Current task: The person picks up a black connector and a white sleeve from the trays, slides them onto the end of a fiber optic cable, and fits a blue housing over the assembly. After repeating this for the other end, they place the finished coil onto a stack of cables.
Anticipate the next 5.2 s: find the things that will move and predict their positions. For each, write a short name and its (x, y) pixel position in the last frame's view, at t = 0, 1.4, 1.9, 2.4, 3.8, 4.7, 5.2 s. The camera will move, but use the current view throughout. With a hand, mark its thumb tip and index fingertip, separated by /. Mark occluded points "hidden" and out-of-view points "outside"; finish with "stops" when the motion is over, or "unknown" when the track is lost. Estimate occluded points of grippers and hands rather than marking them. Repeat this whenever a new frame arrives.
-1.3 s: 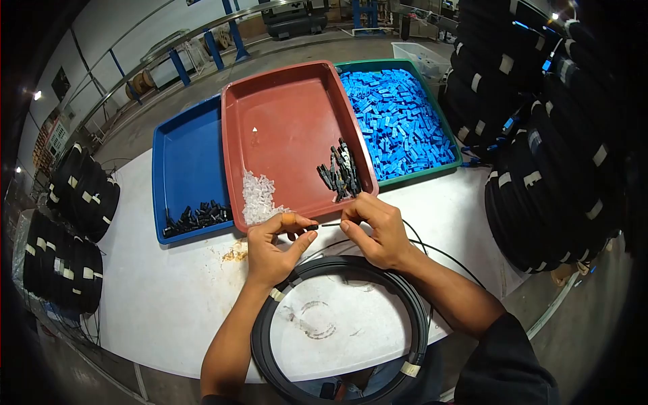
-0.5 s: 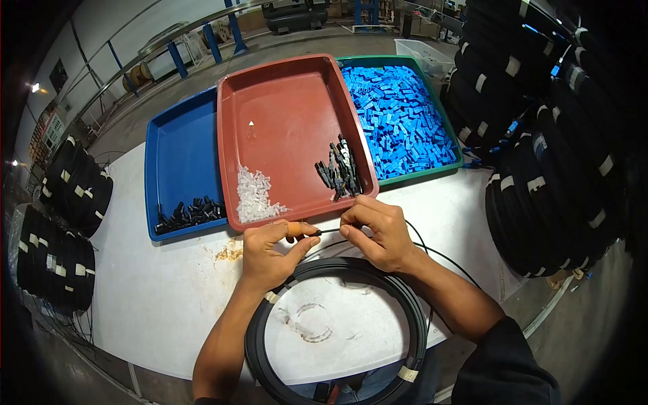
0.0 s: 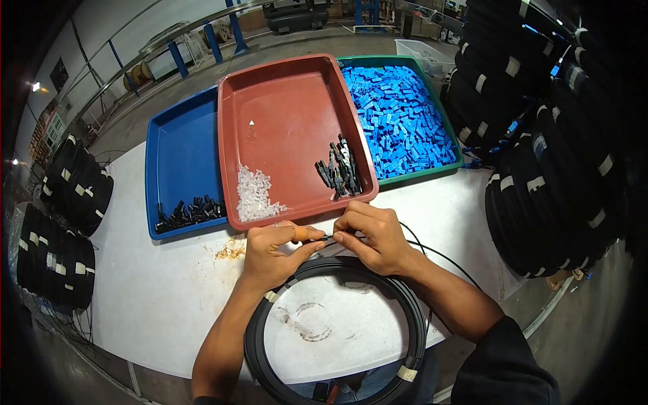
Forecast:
coiled black fiber optic cable: (335, 334) (341, 334) (343, 326) (339, 321) (335, 339) stops
black connector body: hidden hidden hidden hidden (296, 210) (302, 239) (302, 238)
left hand: (318, 245)/(317, 234) (308, 238)/(305, 235) (336, 193)/(345, 192) (338, 178)/(353, 168) (298, 233)/(302, 218) (310, 246)/(311, 223) (305, 242)/(295, 225)
right hand: (338, 234)/(343, 230) (333, 251)/(330, 244) (335, 249)/(333, 246) (333, 247)/(331, 244) (339, 237)/(334, 231) (332, 250)/(328, 243) (335, 244)/(331, 238)

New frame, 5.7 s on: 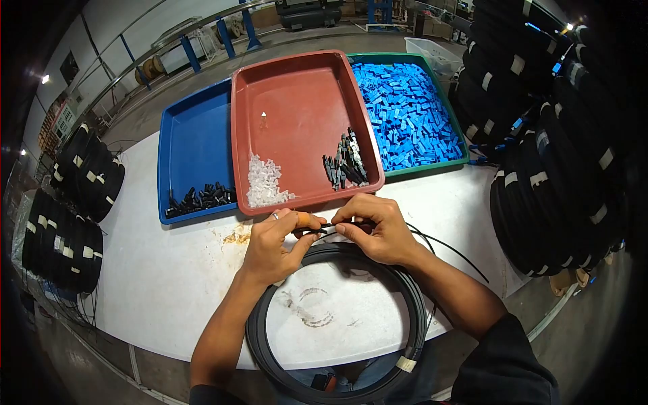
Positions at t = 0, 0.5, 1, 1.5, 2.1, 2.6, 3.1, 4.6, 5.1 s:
black connector body: (314, 229) (320, 231) (319, 232) (321, 230) (319, 230) (322, 228) (322, 229) (323, 233) (326, 234)
left hand: (312, 235)/(312, 227) (316, 241)/(320, 229) (317, 240)/(321, 227) (316, 237)/(312, 226) (318, 236)/(311, 231) (317, 234)/(312, 229) (317, 237)/(311, 231) (320, 240)/(316, 231) (324, 243)/(320, 232)

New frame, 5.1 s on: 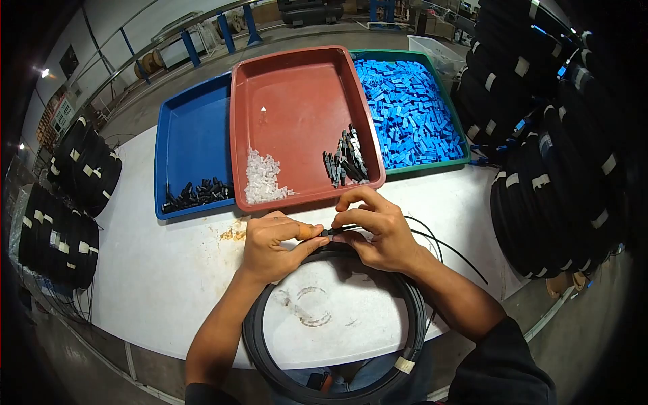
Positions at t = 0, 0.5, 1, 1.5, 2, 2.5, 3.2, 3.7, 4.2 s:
left hand: (323, 241)/(319, 230) (324, 243)/(320, 232) (325, 243)/(321, 235) (326, 244)/(322, 238) (328, 246)/(323, 239) (327, 244)/(322, 236) (325, 239)/(323, 230) (320, 237)/(312, 217) (317, 237)/(309, 207)
right hand: (337, 238)/(338, 224) (336, 242)/(336, 227) (336, 241)/(336, 227) (336, 244)/(337, 229) (337, 240)/(337, 229) (336, 232)/(340, 223) (343, 233)/(335, 224) (354, 234)/(328, 224) (349, 234)/(326, 229)

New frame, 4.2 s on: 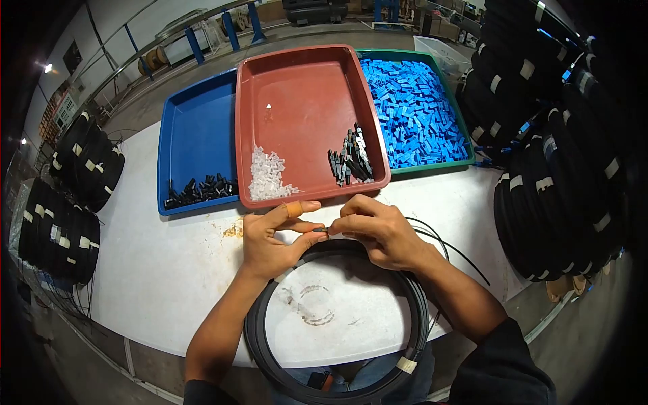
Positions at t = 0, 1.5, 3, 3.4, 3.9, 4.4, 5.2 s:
coiled black fiber optic cable: (336, 322) (325, 296) (336, 318) stops
black connector body: (324, 230) (330, 229) (334, 219) (334, 220) (335, 224) (336, 223) (341, 231)
translucent white sleeve: hidden hidden (323, 221) (323, 222) (326, 225) (325, 228) (331, 235)
left hand: (322, 235)/(314, 205) (275, 165)/(285, 150) (323, 222)/(307, 181) (323, 222)/(308, 182) (319, 220)/(310, 182) (330, 239)/(317, 184) (339, 252)/(326, 194)
right hand: (354, 233)/(331, 227) (352, 234)/(334, 223) (353, 222)/(343, 214) (355, 223)/(344, 215) (354, 226)/(345, 219) (356, 222)/(348, 212) (354, 230)/(348, 223)

